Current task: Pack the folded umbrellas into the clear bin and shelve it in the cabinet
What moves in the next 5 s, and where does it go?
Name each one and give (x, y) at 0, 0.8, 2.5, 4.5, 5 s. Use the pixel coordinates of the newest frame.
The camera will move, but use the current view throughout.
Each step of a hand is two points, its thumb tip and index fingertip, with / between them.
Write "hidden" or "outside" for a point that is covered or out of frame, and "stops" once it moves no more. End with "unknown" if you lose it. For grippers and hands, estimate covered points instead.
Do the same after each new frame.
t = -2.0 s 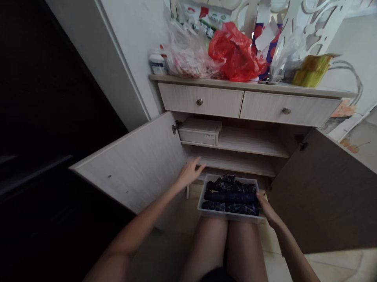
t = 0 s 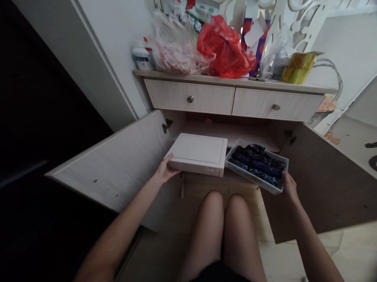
white storage box shell: (197, 153) (202, 160) (226, 138) (226, 128) (226, 128)
dark patterned folded umbrella: (259, 155) (251, 157) hidden hidden hidden
left hand: (173, 156)/(174, 155) (177, 161)/(178, 160) (207, 133)/(207, 138) (208, 134)/(209, 136) (101, 206)/(92, 202)
right hand: (282, 170)/(278, 169) (270, 165)/(268, 166) unknown

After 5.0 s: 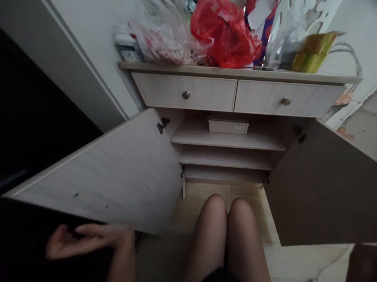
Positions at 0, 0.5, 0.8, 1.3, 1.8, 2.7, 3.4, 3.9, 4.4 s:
left cabinet door: (115, 174) (146, 172) (178, 161) (194, 151) stops
right cabinet door: (321, 186) (304, 183) (290, 181) (270, 161) (268, 154) (267, 152) (270, 156) stops
left hand: (81, 226)/(72, 219) (119, 213)/(124, 203) (178, 189)/(177, 183) (221, 155)/(220, 154) (225, 146)/(225, 146) (226, 142)/(226, 141) (217, 152)/(218, 140) (221, 148)/(222, 141) (224, 143)/(226, 143)

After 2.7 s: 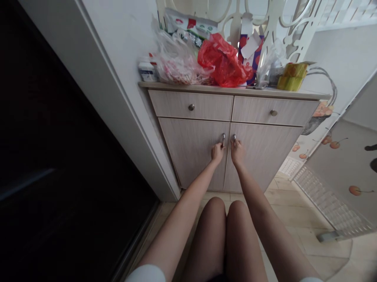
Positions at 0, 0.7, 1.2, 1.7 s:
left hand: (224, 148)/(225, 147) (217, 156)/(217, 146) (220, 152)/(221, 147) (223, 148)/(224, 149)
right hand: (232, 141)/(233, 139) (243, 160)/(244, 145) (238, 155)/(241, 146) (234, 146)/(233, 147)

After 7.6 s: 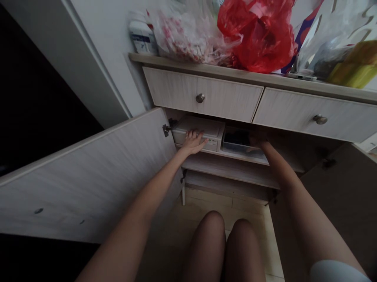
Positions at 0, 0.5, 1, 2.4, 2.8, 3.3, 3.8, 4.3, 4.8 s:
left cabinet door: (103, 184) (103, 184) (103, 184) (122, 183) (173, 180) (199, 161) (201, 156) (201, 153) (200, 152)
right cabinet door: (333, 211) (333, 211) (333, 211) hidden (331, 234) (291, 189) (287, 176) (287, 172) (286, 171)
left hand: (207, 139)/(203, 132) (207, 139)/(203, 132) (206, 139)/(203, 132) outside/(52, 195) (153, 219)/(154, 203) (228, 172)/(228, 170) (236, 156)/(237, 157) (238, 152)/(238, 153) (238, 149)/(238, 151)

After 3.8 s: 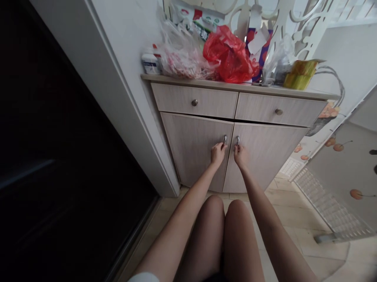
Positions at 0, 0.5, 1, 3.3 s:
left hand: (225, 146)/(226, 147) (226, 143)/(226, 144) (226, 142)/(227, 143) (228, 138)/(227, 141)
right hand: (236, 146)/(234, 148) (235, 142)/(233, 144) (234, 141)/(233, 143) (237, 137)/(234, 142)

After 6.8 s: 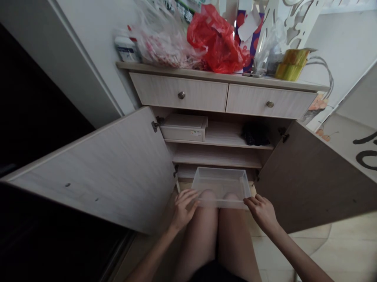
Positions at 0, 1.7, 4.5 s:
left hand: (195, 198)/(198, 192) (194, 187)/(198, 185) unknown
right hand: (249, 203)/(243, 203) (238, 184)/(235, 179) (241, 172)/(239, 165)

